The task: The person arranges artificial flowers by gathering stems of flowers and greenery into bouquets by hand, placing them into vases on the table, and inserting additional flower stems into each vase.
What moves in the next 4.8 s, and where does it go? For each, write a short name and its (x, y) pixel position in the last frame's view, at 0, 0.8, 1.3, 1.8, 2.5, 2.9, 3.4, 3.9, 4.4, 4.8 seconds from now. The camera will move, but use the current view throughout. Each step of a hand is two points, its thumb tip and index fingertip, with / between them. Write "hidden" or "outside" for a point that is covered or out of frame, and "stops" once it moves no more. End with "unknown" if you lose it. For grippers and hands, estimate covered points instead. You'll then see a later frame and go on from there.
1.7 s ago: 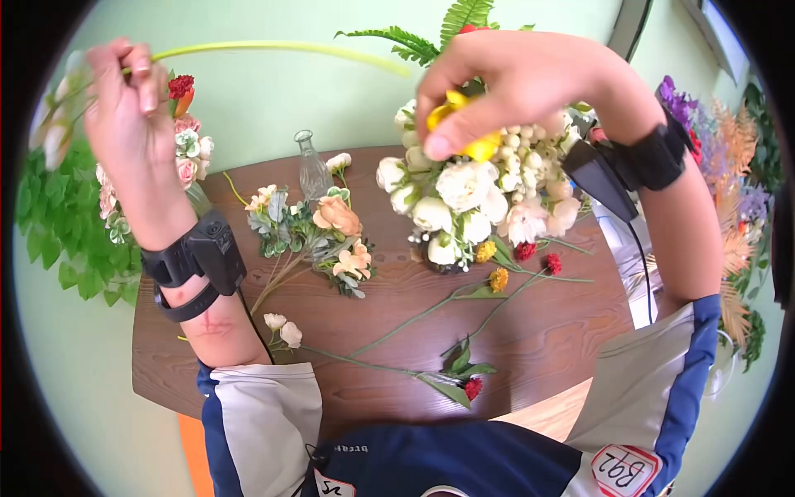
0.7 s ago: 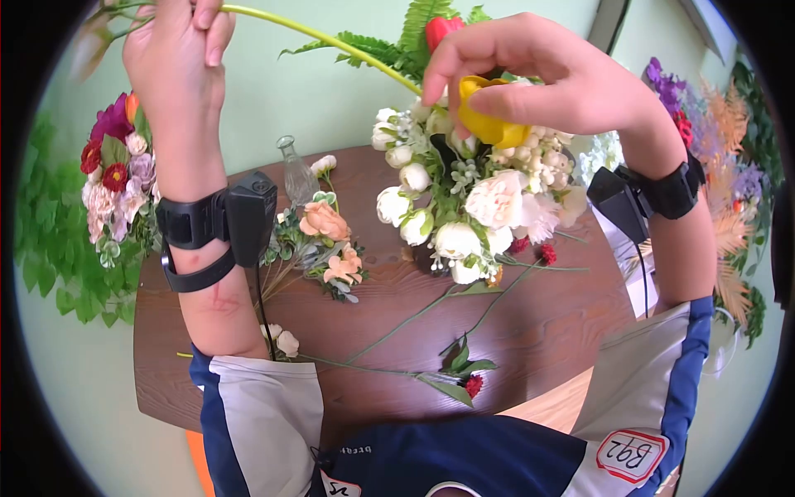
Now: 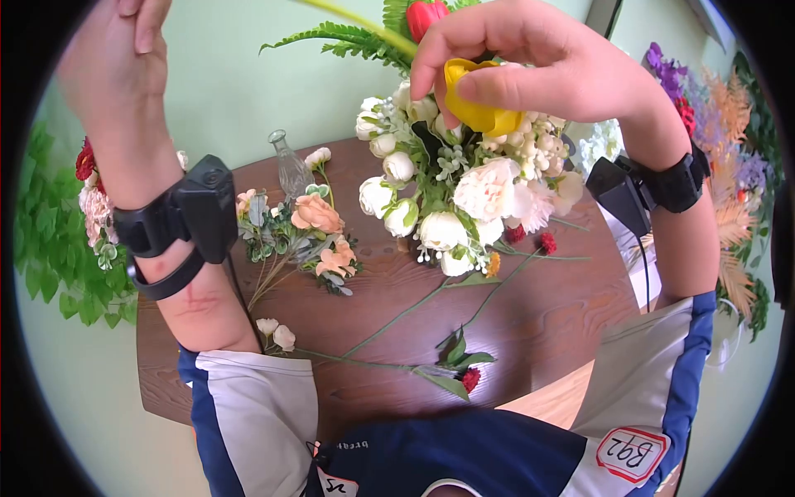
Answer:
white peony stem with long green stalk: (342, 12) (400, 50) (384, 13) (383, 6) (366, 9) (373, 38) (371, 0) (385, 3) outside (391, 18)
white rosebud bouquet with yellow tulip: (453, 180) (462, 181) (462, 179) (464, 178) (467, 183) (459, 189) (463, 191) (473, 187) (479, 180) (485, 187)
right hand: (483, 94)/(432, 91) (488, 97)/(437, 89) (476, 93)/(432, 99) (491, 94)/(443, 98) (462, 109)/(475, 133) (408, 96)/(408, 85) (432, 105)/(435, 100) (426, 81)/(417, 78) (442, 79)/(437, 76) (435, 91)/(431, 89)

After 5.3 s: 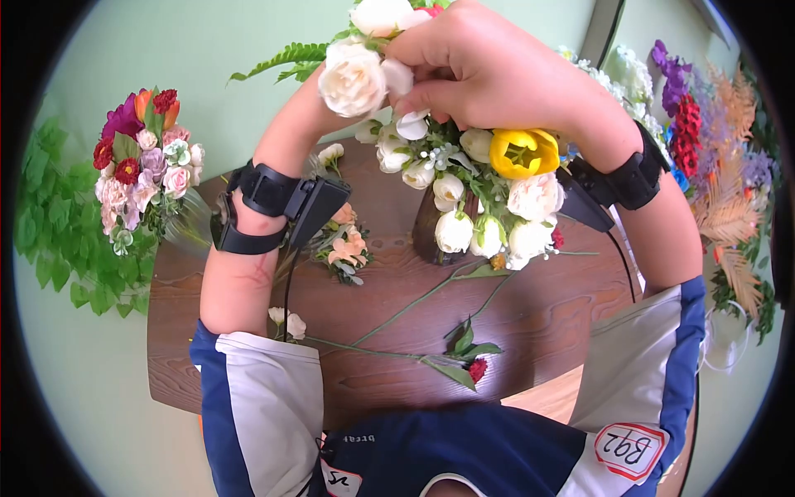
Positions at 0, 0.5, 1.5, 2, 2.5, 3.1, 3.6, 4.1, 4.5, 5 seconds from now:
white peony stem with long green stalk: (366, 62) (361, 78) (383, 64) (349, 52) (420, 66) (391, 35) (400, 21) outside outside (376, 13)
left hand: (396, 88)/(405, 58) (385, 74)/(389, 49) (395, 95)/(417, 65) (365, 10)/(373, 1) (422, 72)/(428, 46) (405, 94)/(425, 74) (396, 3)/(398, 12) (368, 1)/outside (391, 76)/(414, 65) (403, 112)/(422, 108)
right hand: (410, 103)/(412, 95) (426, 95)/(430, 91) (425, 98)/(416, 94) (419, 102)/(420, 95) (437, 104)/(395, 84) (424, 121)/(413, 109) (427, 115)/(426, 107) (433, 118)/(425, 110) (434, 106)/(433, 99) (431, 118)/(428, 108)

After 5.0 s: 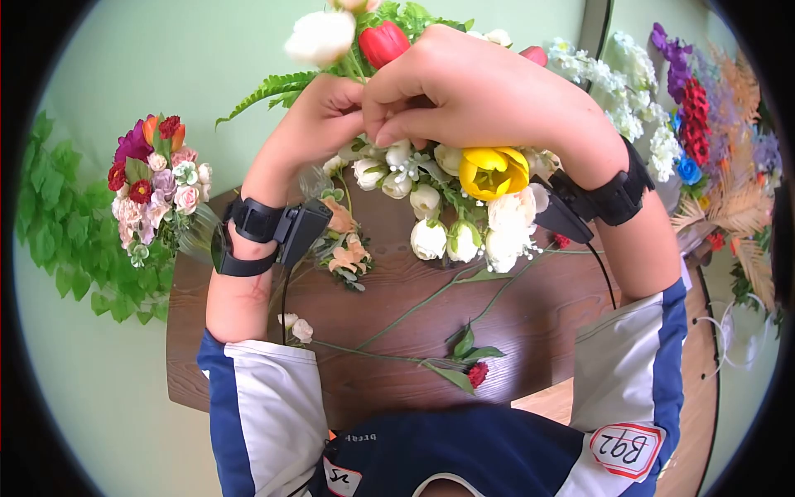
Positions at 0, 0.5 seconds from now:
white peony stem with long green stalk: (338, 32) (338, 54)
white rosebud bouquet with yellow tulip: (450, 194) (455, 176)
left hand: (376, 124)/(395, 118) (376, 111)/(408, 109)
right hand: (391, 129)/(387, 120) (580, 77)/(571, 78)

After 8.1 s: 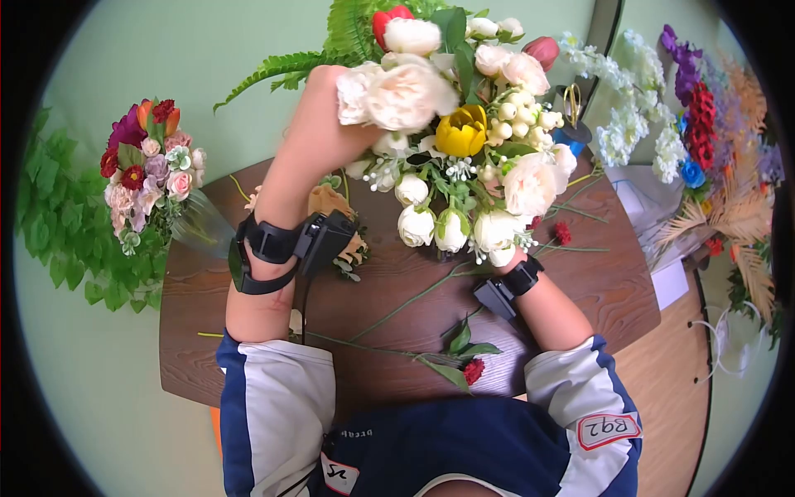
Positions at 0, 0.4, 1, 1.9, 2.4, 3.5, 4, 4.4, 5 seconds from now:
white peony stem with long green stalk: (397, 81) (288, 21) (300, 17) (387, 38) (365, 69) (112, 186) (132, 206) (200, 141) (194, 44)
white rosebud bouquet with yellow tulip: (466, 176) (466, 176) (457, 159) (485, 171) (485, 163) (462, 156) (461, 151) stops
left hand: (413, 121)/(401, 103) (367, 38)/(364, 35) (389, 67)/(385, 68) (416, 89)/(398, 97) (372, 68)/(366, 78) (161, 162)/(188, 136) (208, 171)/(231, 143) (260, 95)/(277, 90) (272, 41)/(292, 39)

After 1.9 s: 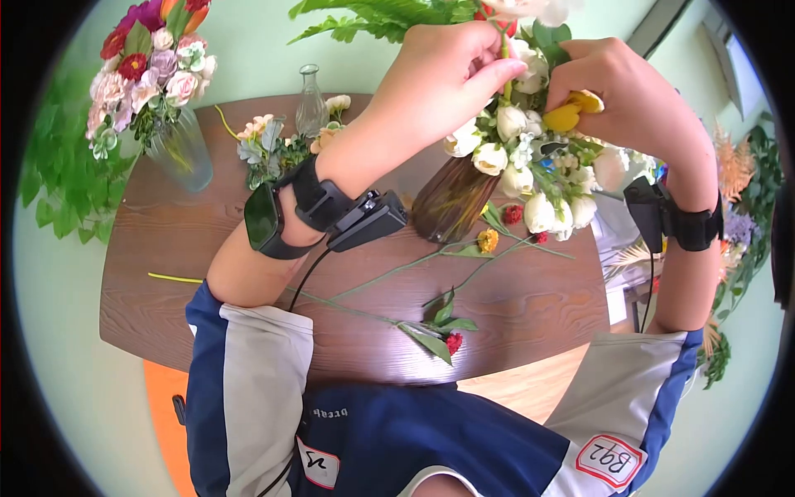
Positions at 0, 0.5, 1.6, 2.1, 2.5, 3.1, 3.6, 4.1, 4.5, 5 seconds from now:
white peony stem with long green stalk: (512, 20) (498, 35) outside outside outside outside (513, 16) outside outside outside
white rosebud bouquet with yellow tulip: (537, 155) (545, 148) (517, 137) (518, 133) (518, 132) (515, 131) (513, 130) (521, 131) (521, 130) (516, 147)
left hand: (519, 70)/(494, 69) (508, 37)/(491, 42) outside (430, 25)/(417, 20) (493, 6)/(479, 10) outside outside outside (495, 7)/(479, 11) (520, 40)/(505, 38)
right hand: (579, 114)/(564, 103) (593, 102)/(580, 78) (526, 109)/(512, 83) (524, 109)/(523, 88) (525, 114)/(535, 101) (528, 110)/(536, 98) (527, 109)/(536, 101) (525, 103)/(539, 95) (531, 107)/(543, 99) (525, 117)/(531, 98)

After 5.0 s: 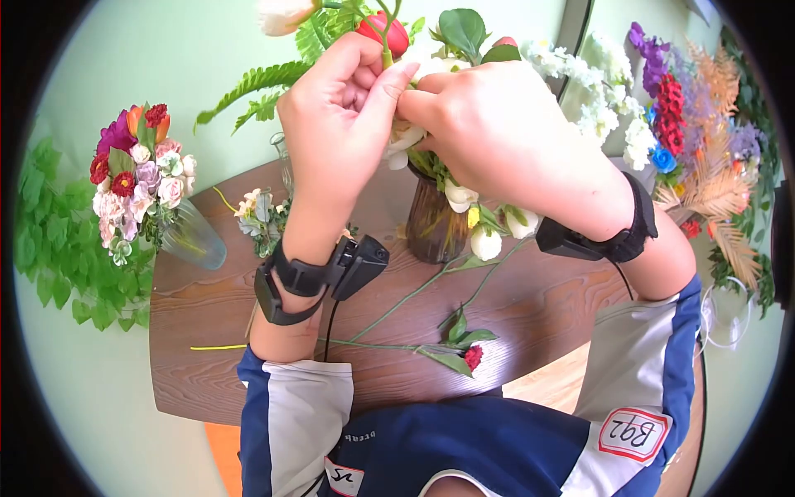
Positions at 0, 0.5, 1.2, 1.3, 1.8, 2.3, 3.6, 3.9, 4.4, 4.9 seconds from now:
white peony stem with long green stalk: (366, 19) (338, 21) (383, 42) (375, 42) (408, 73) (388, 37) (380, 89) (411, 92) (406, 119) (403, 121)
white rosebud bouquet with yellow tulip: (460, 159) (451, 154) (445, 151) (446, 150) (448, 151) (452, 154) (466, 163) (479, 162) (498, 155) (481, 172)
left hand: (400, 65)/(384, 71) (370, 28)/(366, 37) outside outside outside (394, 48)/(397, 50) (412, 160)/(403, 127) (398, 154)/(404, 132) (421, 180)/(413, 159) (433, 213)/(412, 190)
right hand: (448, 131)/(442, 112) (455, 115)/(444, 100) (458, 110)/(447, 98) (458, 109)/(447, 98) (452, 112)/(439, 95) (450, 114)/(441, 99) (448, 149)/(450, 141) (462, 173)/(461, 156) (457, 224)/(458, 194) (450, 223)/(457, 183)

